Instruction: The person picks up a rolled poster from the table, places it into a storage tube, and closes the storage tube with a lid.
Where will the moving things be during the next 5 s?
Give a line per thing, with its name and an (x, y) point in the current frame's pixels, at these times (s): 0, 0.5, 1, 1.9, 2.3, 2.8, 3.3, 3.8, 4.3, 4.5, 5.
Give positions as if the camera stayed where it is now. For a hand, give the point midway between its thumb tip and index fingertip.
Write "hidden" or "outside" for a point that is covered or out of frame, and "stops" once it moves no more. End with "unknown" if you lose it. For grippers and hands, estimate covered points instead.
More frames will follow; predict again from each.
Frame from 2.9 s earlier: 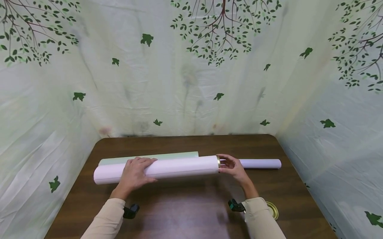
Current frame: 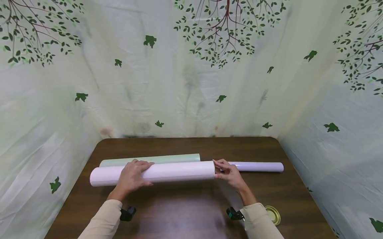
pale pink storage tube: (154, 173) (155, 173) (154, 174) (153, 171) (154, 173) (153, 176) (153, 178) stops
right hand: (208, 168) (209, 169) (198, 169) (190, 169) (188, 170) (188, 175) (186, 177) stops

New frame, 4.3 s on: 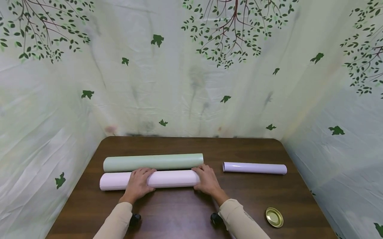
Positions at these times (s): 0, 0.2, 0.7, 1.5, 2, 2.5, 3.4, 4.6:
left hand: (150, 179) (150, 179) (149, 178) (151, 166) (152, 160) (153, 157) (154, 160) (154, 161)
right hand: (188, 178) (188, 177) (190, 178) (200, 170) (218, 164) (241, 164) (252, 168) (251, 169)

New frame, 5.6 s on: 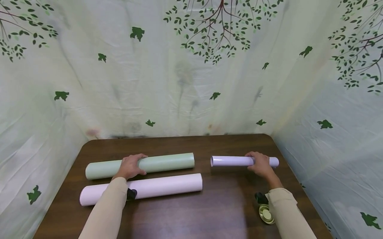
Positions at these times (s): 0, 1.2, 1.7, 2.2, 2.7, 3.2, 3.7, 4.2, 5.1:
mint green storage tube: (142, 165) (137, 163) (133, 163) (131, 163) (130, 166) (132, 167) stops
rolled lavender poster: (245, 161) (244, 155) (242, 154) (240, 155) (239, 158) (236, 160) (231, 160) (228, 161) (221, 163)
left hand: (142, 164) (136, 162) (132, 162) (130, 163) (130, 166) (132, 168) stops
right hand: (241, 162) (241, 155) (239, 154) (237, 155) (236, 158) (233, 160) (228, 161) (224, 161) (218, 163)

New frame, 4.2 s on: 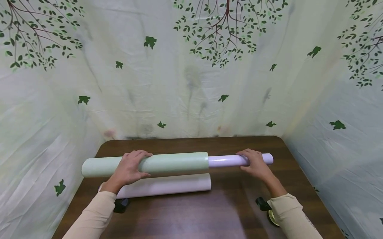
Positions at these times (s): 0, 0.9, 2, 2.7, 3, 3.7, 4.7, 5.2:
rolled lavender poster: (235, 161) (228, 162) (224, 162) (219, 162) stops
right hand: (232, 161) (226, 163) (219, 162) (213, 163) (211, 164) (206, 165) (206, 165) (210, 165)

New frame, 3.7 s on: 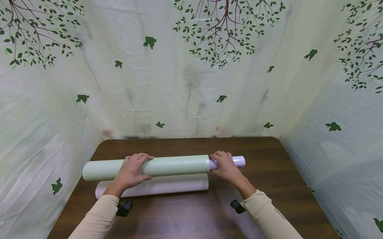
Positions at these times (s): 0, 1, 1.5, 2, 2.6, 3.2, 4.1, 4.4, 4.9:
right hand: (204, 164) (204, 165) (208, 165) (220, 160) (234, 157) (237, 160) (236, 162) (235, 162) (231, 163)

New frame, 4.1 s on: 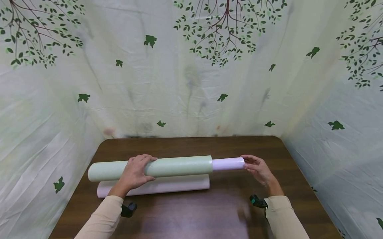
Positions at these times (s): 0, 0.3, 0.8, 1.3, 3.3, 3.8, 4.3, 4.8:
right hand: (237, 161) (236, 161) (232, 162) (226, 162) (211, 164) (208, 164) (208, 165) (215, 164)

